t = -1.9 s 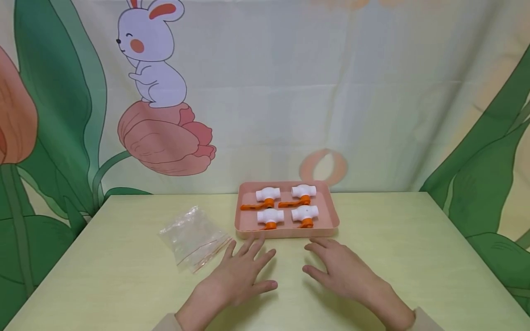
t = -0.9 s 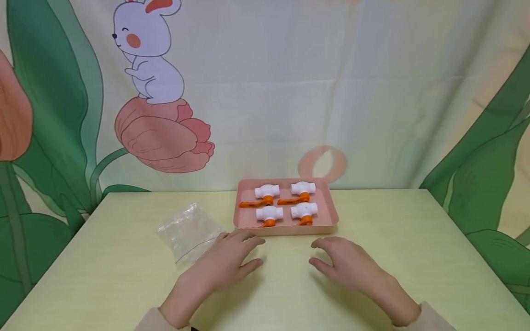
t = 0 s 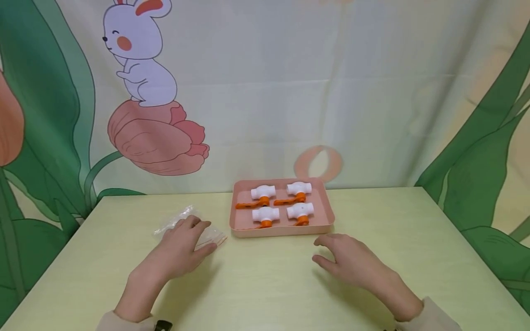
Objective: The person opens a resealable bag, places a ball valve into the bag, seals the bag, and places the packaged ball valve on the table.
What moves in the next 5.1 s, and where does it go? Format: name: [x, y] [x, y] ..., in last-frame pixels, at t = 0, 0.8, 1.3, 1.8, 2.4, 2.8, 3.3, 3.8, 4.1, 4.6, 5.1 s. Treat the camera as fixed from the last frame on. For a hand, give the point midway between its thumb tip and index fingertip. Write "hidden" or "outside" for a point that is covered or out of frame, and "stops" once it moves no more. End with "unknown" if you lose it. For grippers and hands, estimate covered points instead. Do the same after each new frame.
clear resealable plastic bag: [190, 234] [191, 235] [192, 235] [197, 240] [201, 240] [203, 239] [205, 242] [210, 243] [217, 244] [228, 245] [243, 249]
left hand: [213, 227] [199, 237] [209, 241] [207, 243] [212, 236] [217, 235] [218, 236] [224, 235] [228, 234] [236, 234] [250, 239]

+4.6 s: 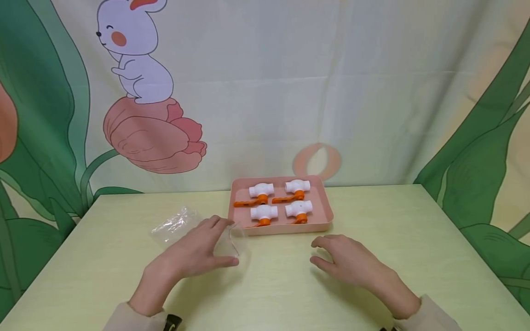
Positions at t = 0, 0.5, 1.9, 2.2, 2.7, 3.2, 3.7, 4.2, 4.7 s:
clear resealable plastic bag: [225, 244] [241, 247] [265, 256] [271, 258] [274, 260] [277, 259] [278, 258] [277, 255] [277, 253]
left hand: [234, 233] [248, 237] [276, 245] [278, 242] [274, 244] [271, 249] [261, 246] [253, 245] [252, 241]
right hand: [301, 245] [297, 243] [284, 245] [286, 244] [285, 243] [284, 243] [286, 242] [288, 241] [285, 236]

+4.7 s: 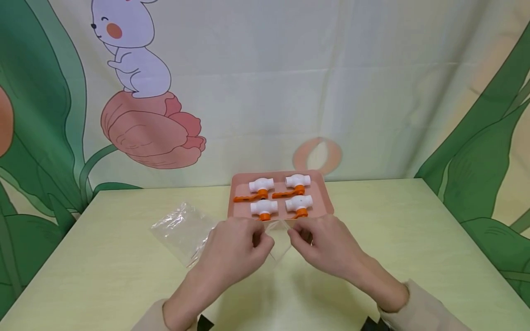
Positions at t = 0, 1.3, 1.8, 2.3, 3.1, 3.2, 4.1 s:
clear resealable plastic bag: [277, 247] [264, 248] stops
right hand: [285, 230] [302, 198] [298, 197] [298, 196] [298, 197] [298, 198] [297, 192]

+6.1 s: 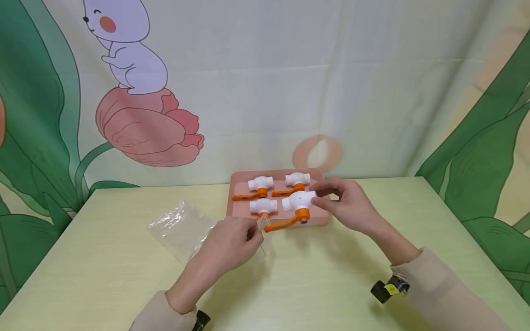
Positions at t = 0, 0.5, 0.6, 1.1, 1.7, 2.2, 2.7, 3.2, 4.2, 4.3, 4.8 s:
clear resealable plastic bag: [263, 249] [264, 247] [264, 247] [264, 247] [265, 245] [265, 245] [265, 246] [268, 245] [271, 244] stops
white ball valve with orange handle: [300, 204] [293, 210] [293, 211] [289, 218] [286, 224] [283, 227] stops
left hand: [248, 231] [250, 228] [250, 228] [250, 226] [253, 222] [254, 222] [258, 222] [262, 223] [266, 220] stops
right hand: [300, 193] [293, 201] [293, 202] [290, 208] [288, 215] [285, 219] [283, 217] [281, 215] [279, 216] [279, 217] [276, 221]

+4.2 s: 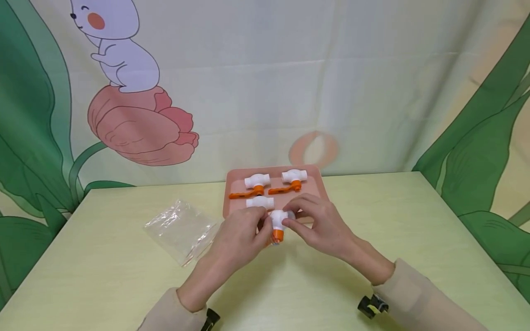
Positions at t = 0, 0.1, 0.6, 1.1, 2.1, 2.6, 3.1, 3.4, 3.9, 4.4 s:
white ball valve with orange handle: [278, 223] [279, 223] [278, 227] [275, 237] [278, 242] [279, 243] [276, 247] [279, 248] [278, 244] [282, 239]
right hand: [275, 214] [275, 215] [273, 218] [280, 207] [283, 221] [283, 224] [283, 234] [284, 229] [285, 225] [287, 222]

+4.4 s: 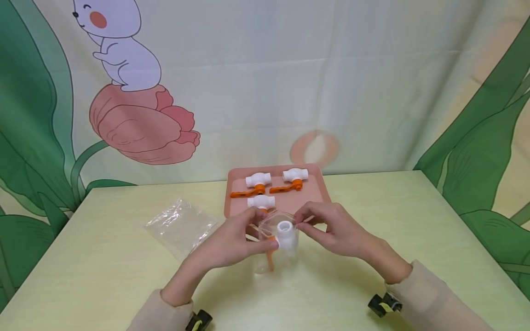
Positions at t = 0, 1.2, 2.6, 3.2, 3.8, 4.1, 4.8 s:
left hand: [268, 225] [271, 234] [271, 242] [267, 218] [266, 217] [267, 216] [273, 218]
right hand: [288, 221] [276, 215] [280, 218] stops

